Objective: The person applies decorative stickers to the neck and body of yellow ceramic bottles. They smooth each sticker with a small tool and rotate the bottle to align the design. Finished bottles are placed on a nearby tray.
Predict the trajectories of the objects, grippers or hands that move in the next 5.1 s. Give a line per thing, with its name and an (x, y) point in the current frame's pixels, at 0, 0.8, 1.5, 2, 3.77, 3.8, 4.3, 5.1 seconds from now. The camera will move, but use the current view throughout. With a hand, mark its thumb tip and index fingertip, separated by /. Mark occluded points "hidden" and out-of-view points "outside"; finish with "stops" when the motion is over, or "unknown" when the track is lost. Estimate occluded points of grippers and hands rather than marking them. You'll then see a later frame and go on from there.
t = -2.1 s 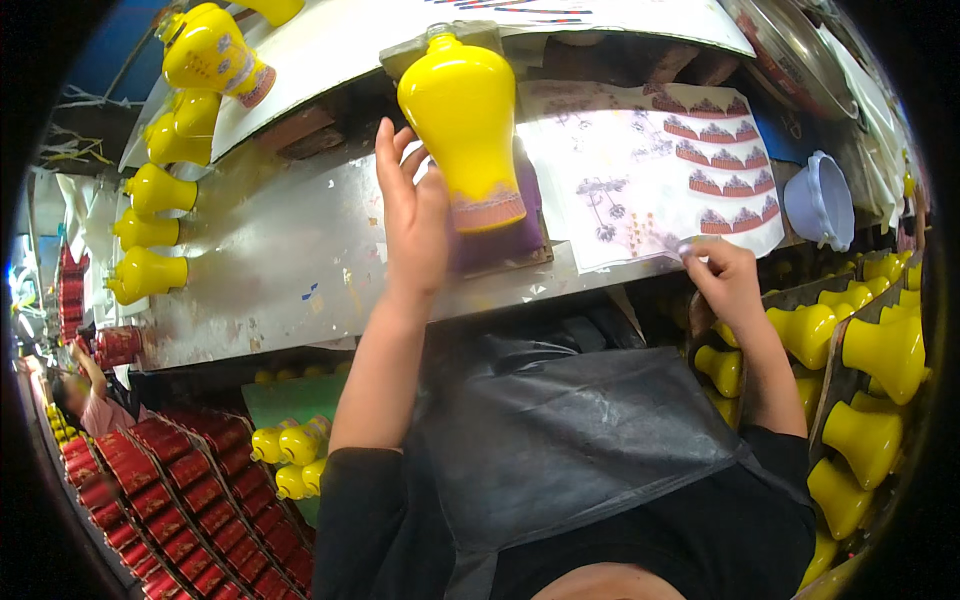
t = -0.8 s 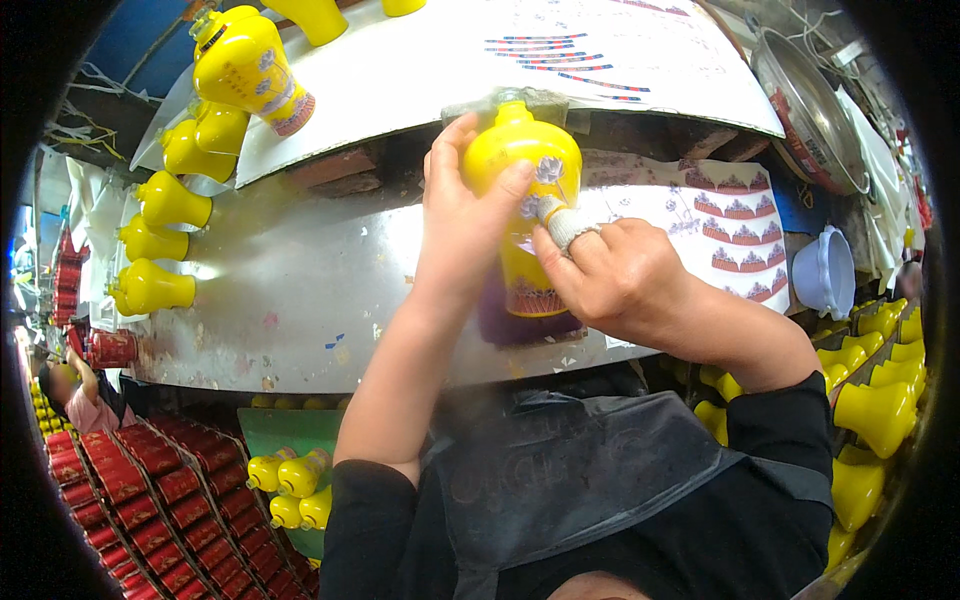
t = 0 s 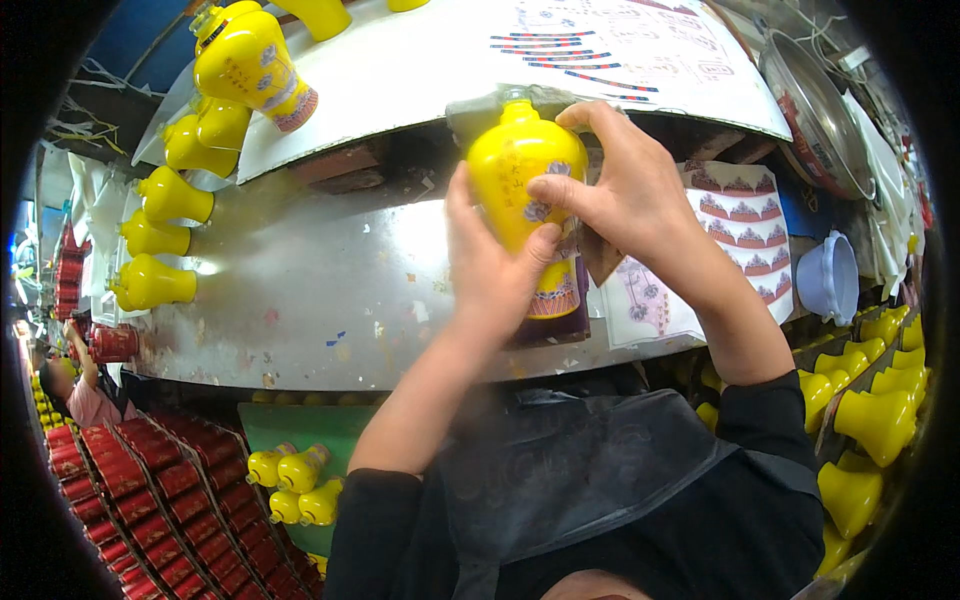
brown flat scraper: (602, 255) (609, 240) (624, 291) (620, 299) (599, 305) (601, 303) (595, 299) (628, 186)
left hand: (553, 225)/(465, 168) (539, 220)/(458, 163) (486, 228)/(458, 179) (500, 224)/(459, 178) (517, 233)/(456, 175) (514, 230)/(454, 174) (538, 236)/(515, 153) (547, 238)/(513, 147)
right hand: (544, 175)/(568, 112) (556, 168)/(536, 118) (580, 226)/(586, 146) (572, 231)/(584, 154) (565, 235)/(578, 156) (566, 233)/(579, 155) (563, 233)/(582, 153) (621, 102)/(591, 114)

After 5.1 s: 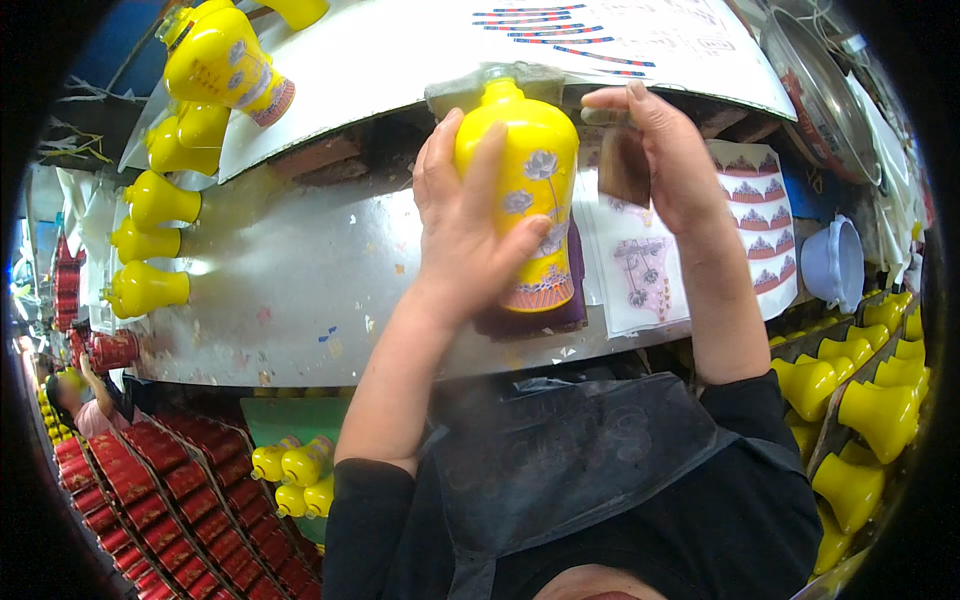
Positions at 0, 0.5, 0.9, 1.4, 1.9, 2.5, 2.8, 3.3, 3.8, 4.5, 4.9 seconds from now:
brown flat scraper: (624, 168) (542, 250) (555, 272) (604, 290) (614, 284) (597, 171) (568, 128) (571, 251) (563, 190) (549, 130) (576, 80)
lotus flower sticker: (528, 199) (525, 194) (528, 194) (519, 192) (523, 190) (516, 196) (529, 191) (499, 200) (539, 188) (539, 200) (544, 200)
left hand: (539, 224)/(499, 130) (471, 180)/(439, 117) (504, 174)/(449, 112) (494, 234)/(449, 174) (489, 235)/(438, 173) (538, 236)/(432, 151) (529, 187)/(424, 128) (433, 145)/(463, 116) (513, 166)/(459, 118) (493, 114)/(486, 106) (519, 112)/(497, 100)
right hand: (615, 78)/(582, 91) (552, 285)/(529, 285) (580, 295)/(570, 293) (549, 221)/(547, 174) (559, 223)/(554, 177) (608, 179)/(600, 140) (579, 142)/(583, 103) (572, 255)/(570, 235) (569, 196)/(577, 157) (553, 117)/(552, 92) (571, 84)/(572, 50)

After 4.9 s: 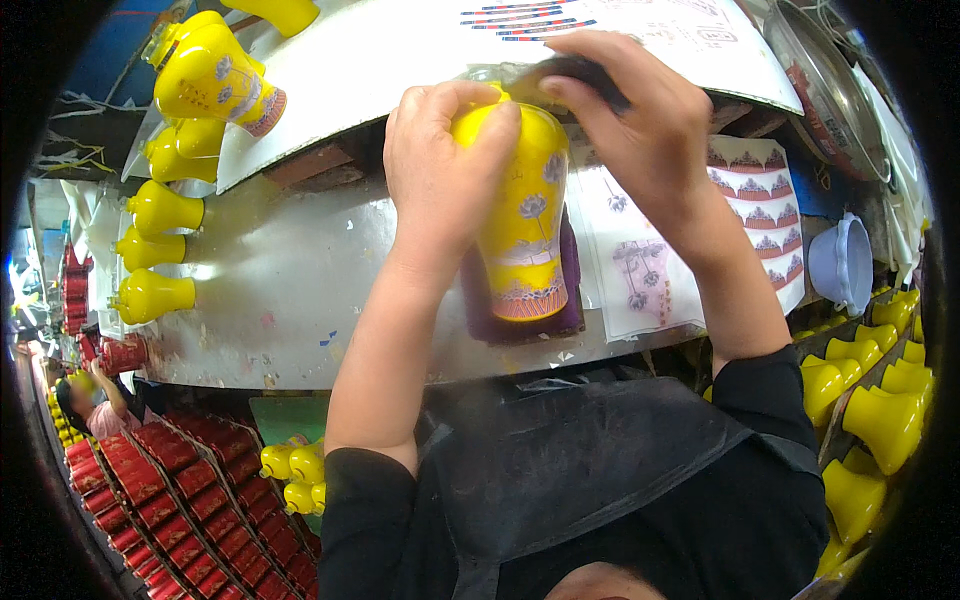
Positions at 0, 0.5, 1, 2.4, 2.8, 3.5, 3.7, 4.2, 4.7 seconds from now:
brown flat scraper: (562, 81) (497, 266) hidden hidden hidden (499, 89) (574, 126) (527, 235) (554, 191)
lotus flower sticker: (535, 206) (538, 196) (540, 191) (546, 200) (527, 201) (533, 202) (521, 206) (506, 202) (495, 201)
left hand: (506, 115)/(486, 103) (449, 102)/(467, 97) (496, 120)/(474, 99) (446, 121)/(494, 97) (468, 138)/(460, 112) (521, 153)/(458, 103) (466, 109)/(467, 104) (454, 168)/(439, 120) (536, 225)/(423, 163)
right hand: (558, 84)/(557, 49) (508, 320)/(491, 310) (552, 223)/(511, 210) (530, 308)/(482, 296) (545, 316)/(512, 320) (499, 77)/(488, 51) (558, 130)/(546, 108) (570, 244)/(556, 235) (556, 189)/(569, 151)

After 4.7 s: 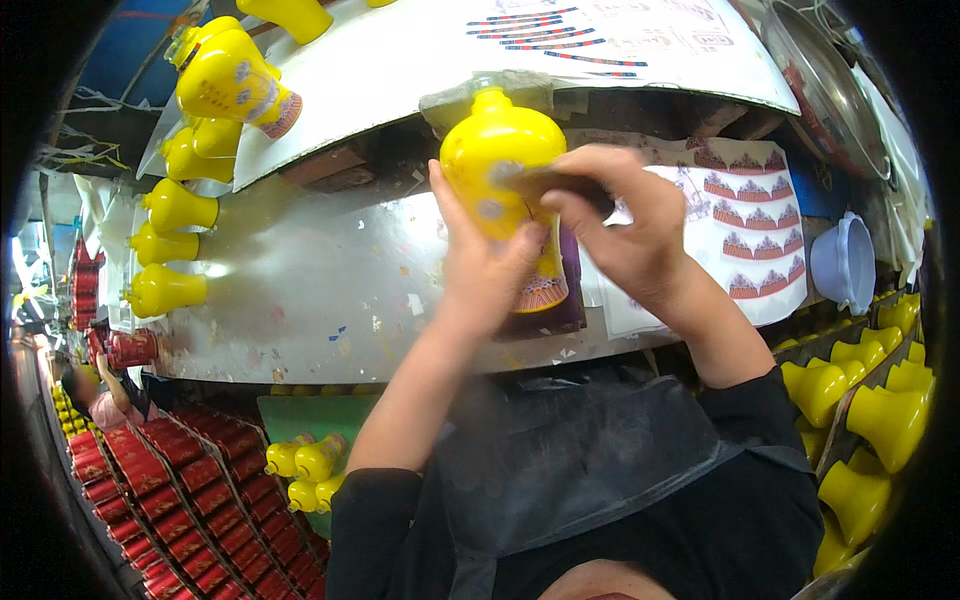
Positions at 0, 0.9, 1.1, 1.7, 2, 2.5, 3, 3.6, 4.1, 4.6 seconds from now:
brown flat scraper: (552, 189) (583, 278) (586, 276) (592, 279) (596, 277) (603, 259) (559, 172) (507, 267) (551, 121) (505, 113)
lotus flower sticker: (499, 201) (515, 197) (514, 195) (511, 195) (510, 193) (504, 200) (503, 200) (521, 198) stops
left hand: (537, 224)/(431, 165) (505, 206)/(452, 136) (501, 202)/(449, 136) (501, 203)/(445, 136) (505, 207)/(445, 136) (542, 237)/(441, 135) (449, 177)/(441, 139) (413, 181)/(441, 140) (513, 142)/(474, 111) (444, 112)/(465, 113)
right hand: (555, 188)/(566, 151) (527, 225)/(561, 126) (537, 227)/(560, 129) (535, 226)/(556, 122) (540, 225)/(552, 122) (562, 191)/(555, 119) (579, 191)/(573, 178) (535, 286)/(514, 275) (551, 126)/(558, 85) (515, 96)/(506, 63)

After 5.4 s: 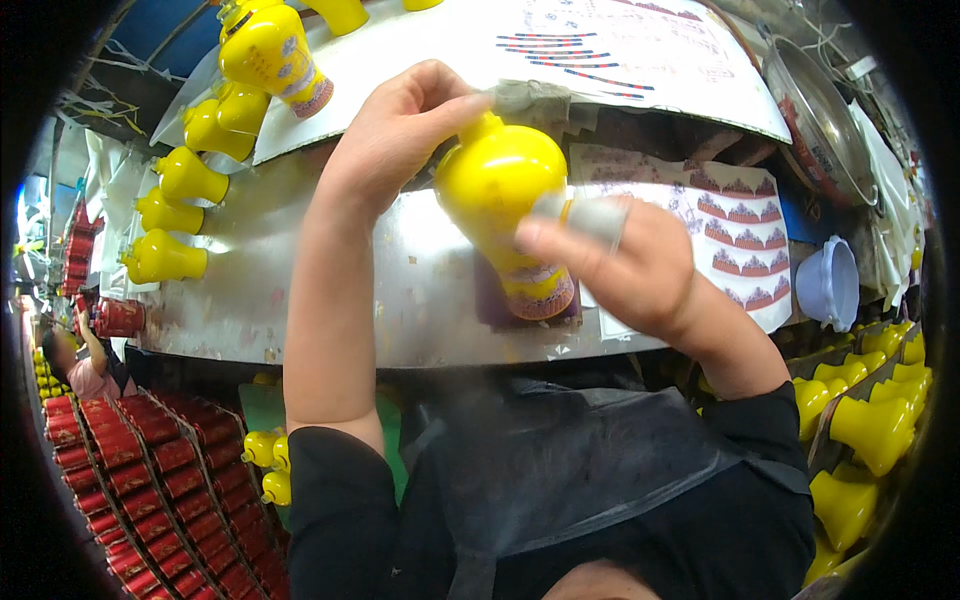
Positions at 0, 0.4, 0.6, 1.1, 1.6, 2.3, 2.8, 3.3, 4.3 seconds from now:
yellow ceramic bottle: (510, 206) (519, 244) (512, 244) (516, 219) (514, 199) (523, 200) (524, 205) (525, 205) (528, 190)
brown flat scraper: (603, 186) (634, 223) (618, 346) (606, 313) (598, 225) (580, 180) (559, 108) (644, 149) (671, 169)
thin blue and red sticker strip: (606, 81) (606, 81) (606, 81) (606, 81) (606, 81) (606, 81) (606, 81) (606, 81) (631, 97)
left hand: (479, 105)/(471, 107) (495, 210)/(471, 176) (525, 205)/(501, 150) (530, 159)/(511, 90) (473, 162)/(449, 119) (490, 180)/(499, 151) (527, 175)/(468, 116) (476, 129)/(496, 126) (632, 117)/(643, 137)
right hand: (551, 249)/(522, 232) (647, 194)/(629, 179) (590, 280)/(578, 228) (578, 223)/(552, 181) (573, 154)/(545, 179) (593, 195)/(596, 171) (565, 110)/(564, 85) (644, 109)/(636, 103) (670, 123)/(669, 122)

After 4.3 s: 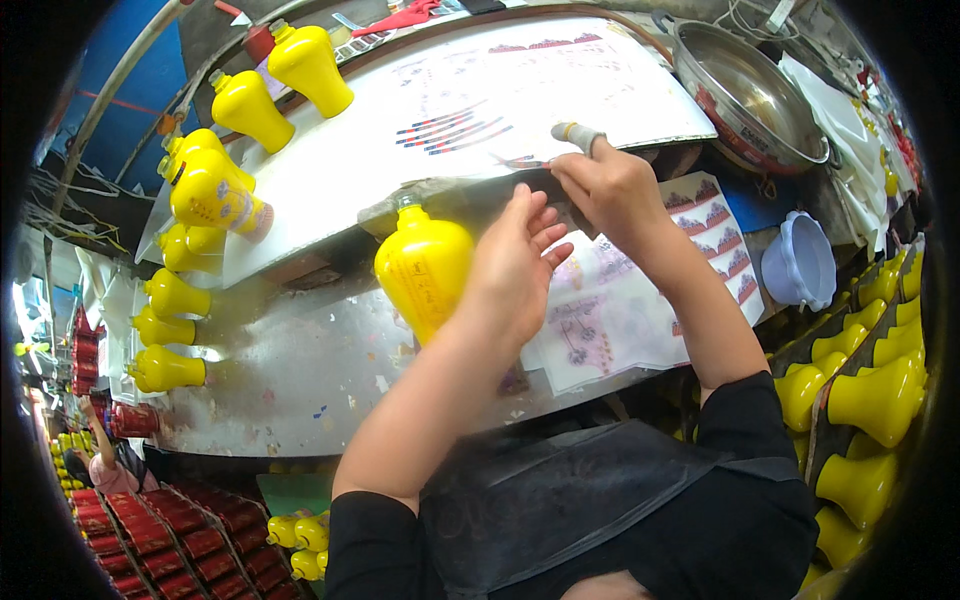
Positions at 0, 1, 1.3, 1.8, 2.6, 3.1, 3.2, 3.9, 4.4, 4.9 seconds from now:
yellow ceramic bottle: (430, 285) (430, 285) (442, 294) (441, 310) (445, 311) (441, 315) (442, 316) (446, 317) (447, 328) (445, 334)
brown flat scraper: (582, 219) (513, 277) (498, 269) (517, 303) (520, 299) (517, 307) (519, 308) (534, 302) (542, 299) (535, 330)
thin blue and red sticker strip: (522, 162) (405, 225) (418, 224) (425, 251) (430, 252) (426, 265) (426, 266) (431, 268) (436, 288) (429, 292)
left hand: (522, 185)/(547, 195) (384, 225)/(387, 230) (396, 223)/(400, 230) (396, 248)/(389, 250) (402, 250)/(395, 248) (405, 258)/(395, 255) (403, 259)/(394, 257) (403, 262)/(394, 257) (406, 278)/(398, 257) (398, 278)/(394, 244)
right hand: (570, 172)/(569, 171) (458, 217)/(468, 228) (450, 211)/(460, 221) (462, 233)/(469, 237) (461, 237)/(466, 239) (438, 245)/(446, 231) (436, 245)/(445, 232) (461, 250)/(462, 248) (457, 259)/(446, 241) (449, 288)/(447, 261)

